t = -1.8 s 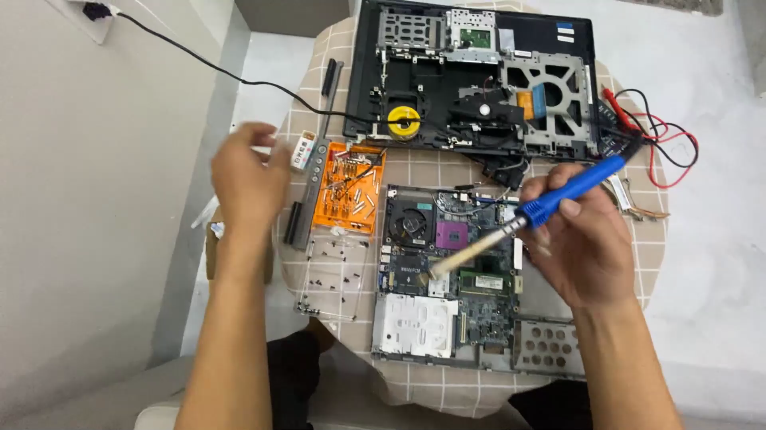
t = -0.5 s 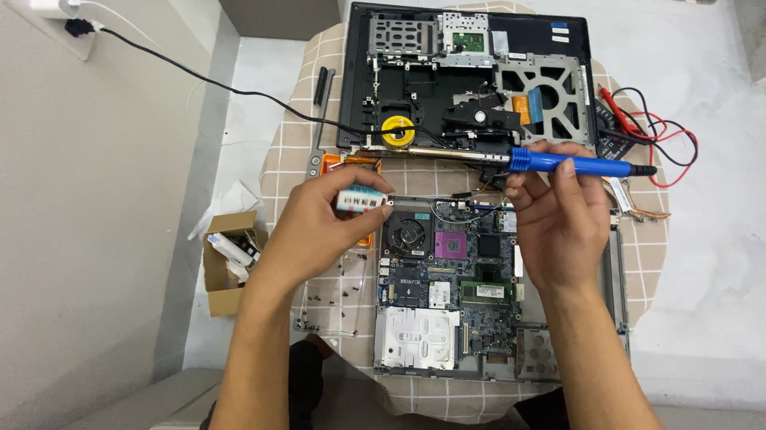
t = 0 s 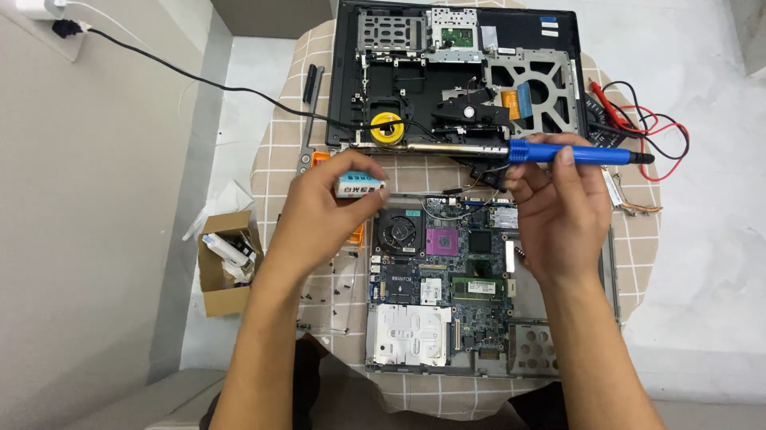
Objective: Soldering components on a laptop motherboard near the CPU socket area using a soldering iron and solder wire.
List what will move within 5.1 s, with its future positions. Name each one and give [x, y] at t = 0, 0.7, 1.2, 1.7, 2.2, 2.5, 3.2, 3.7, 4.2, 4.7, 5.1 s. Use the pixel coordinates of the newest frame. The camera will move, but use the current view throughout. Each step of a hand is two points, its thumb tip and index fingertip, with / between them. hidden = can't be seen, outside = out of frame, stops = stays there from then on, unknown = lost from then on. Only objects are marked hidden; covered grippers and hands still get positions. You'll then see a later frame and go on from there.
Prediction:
blue-handled soldering iron: [521, 152] [520, 156] [507, 160] [501, 162] stops
small white rosin flux box: [360, 185] [367, 166] [370, 166] [372, 167] stops
left hand: [386, 193]/[385, 179] [364, 154]/[376, 145] [365, 160]/[376, 141] [370, 159]/[380, 143] [371, 160]/[378, 143] [370, 161]/[379, 144] [375, 158]/[382, 142] [373, 156]/[380, 141] [370, 154]/[382, 148] stops
right hand: [564, 154]/[551, 145] [573, 156]/[560, 140] [558, 159]/[548, 148] [551, 161]/[542, 148] [549, 161]/[543, 148] [547, 162]/[542, 150] [540, 157]/[539, 155] [549, 152]/[538, 160] stops

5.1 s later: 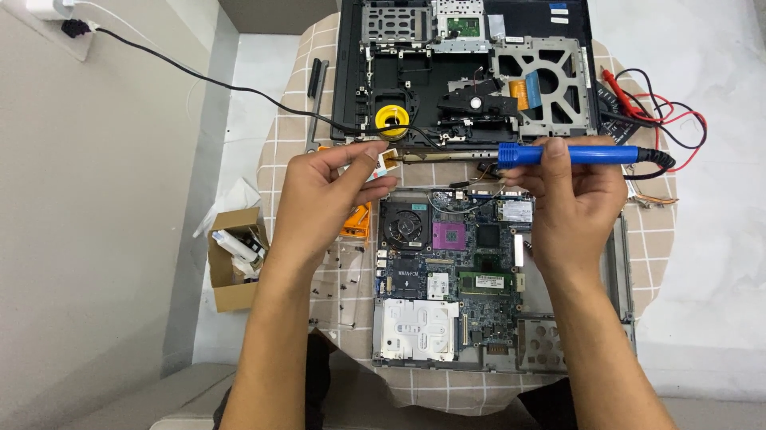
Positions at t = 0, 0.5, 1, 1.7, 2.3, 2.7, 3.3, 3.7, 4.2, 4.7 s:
blue-handled soldering iron: [509, 154] [509, 155] [510, 154] [508, 155] [507, 157] [506, 157] [500, 163] stops
right hand: [556, 143]/[551, 152] [557, 143]/[551, 153] [557, 143]/[554, 151] [557, 143]/[552, 152] [555, 143]/[551, 154] [555, 143]/[551, 154] [540, 156]/[545, 152] [537, 173]/[548, 162] [548, 170]/[556, 158] [540, 170]/[551, 162]

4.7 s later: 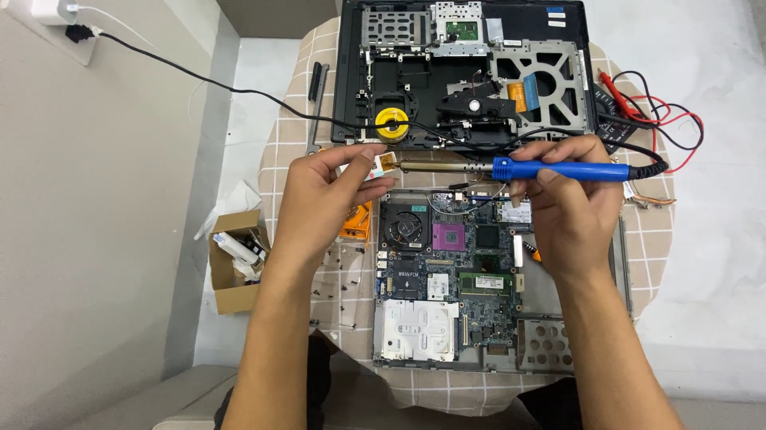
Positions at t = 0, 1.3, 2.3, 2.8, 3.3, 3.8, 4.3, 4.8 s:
blue-handled soldering iron: [504, 170] [511, 159] [327, 205] [31, 198] outside [133, 170] [257, 91] [338, 108]
small white rosin flux box: [379, 166] [274, 174] [269, 183] [265, 191] stops
yellow solder wire spool: [391, 123] [391, 123] [391, 123] [391, 123] [395, 129] [414, 141] [454, 208] [434, 210]
left hand: [370, 154]/[385, 146] [262, 167]/[269, 163] [340, 205]/[305, 76] outside outside [90, 151]/[108, 161] [166, 113]/[209, 116] [417, 201]/[409, 180]
right hand: [541, 173]/[552, 164] [553, 146]/[553, 146] [292, 170]/[284, 155] [406, 143]/[388, 120] [409, 143]/[381, 119] [419, 157]/[412, 135] [462, 213]/[464, 186] [447, 213]/[443, 192]

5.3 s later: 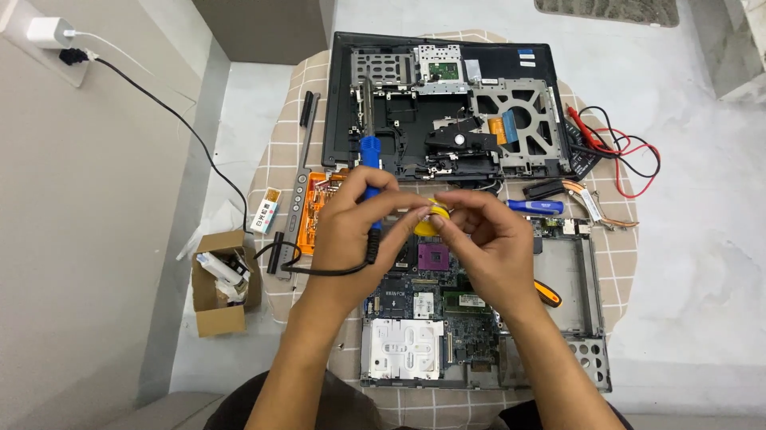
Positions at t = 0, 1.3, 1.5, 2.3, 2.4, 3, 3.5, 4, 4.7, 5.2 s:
blue-handled soldering iron: [371, 149] [368, 166] [366, 161] [376, 151] [377, 152] [404, 184] [363, 166] [314, 194] [324, 220] [321, 213]
yellow solder wire spool: [430, 221] [448, 221] [455, 223] [466, 207] [468, 205] [497, 228] [528, 202] [498, 233] [467, 223] [466, 190]
left hand: [421, 208]/[425, 197] [405, 191]/[399, 187] [407, 193]/[401, 188] [422, 199]/[416, 193] [423, 199]/[417, 193] [448, 233]/[442, 227] [347, 181]/[368, 183] [212, 177]/[254, 206] [264, 175]/[277, 202] [259, 173]/[274, 199]
right hand: [435, 223]/[438, 194] [429, 235]/[423, 195] [438, 228]/[425, 207] [446, 225]/[440, 206] [449, 221]/[443, 205] [478, 241]/[483, 214] [514, 220]/[513, 187] [490, 252]/[489, 225] [453, 244]/[457, 223] [449, 207]/[455, 188]

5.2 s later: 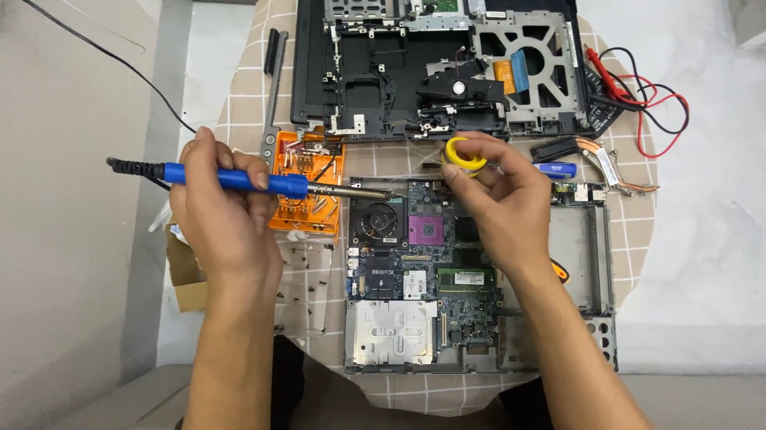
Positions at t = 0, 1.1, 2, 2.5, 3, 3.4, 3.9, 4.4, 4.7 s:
blue-handled soldering iron: [290, 185] [263, 181] [274, 188] [314, 196] [330, 196] [335, 195] stops
yellow solder wire spool: [467, 154] [472, 166] [463, 200] [457, 200] [452, 198] stops
left hand: [205, 137]/[228, 170] [166, 137]/[194, 167] [178, 135]/[205, 169] [233, 130]/[253, 174] [252, 129]/[276, 177] [258, 128]/[279, 178] [266, 127]/[288, 180] stops
right hand: [446, 175]/[453, 152] [461, 181]/[458, 159] [453, 222]/[453, 187] [446, 223]/[446, 192] [442, 222]/[441, 192] stops

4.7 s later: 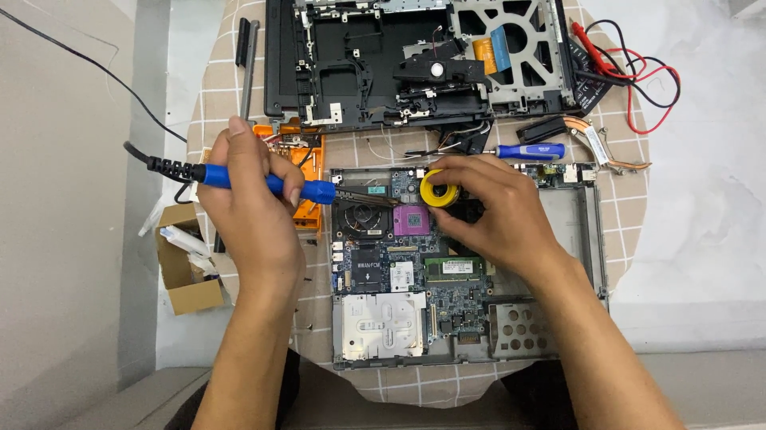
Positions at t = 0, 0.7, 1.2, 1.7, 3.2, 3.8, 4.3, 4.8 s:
blue-handled soldering iron: [320, 192] [322, 193] [323, 194] [322, 195] [334, 225] [282, 215] [308, 236] [325, 232]
left hand: [236, 124]/[264, 177] [239, 126]/[268, 177] [241, 127]/[271, 176] [240, 126]/[269, 180] [266, 190]/[293, 228] [133, 193]/[239, 221] [232, 199]/[281, 249] [264, 196]/[306, 245]

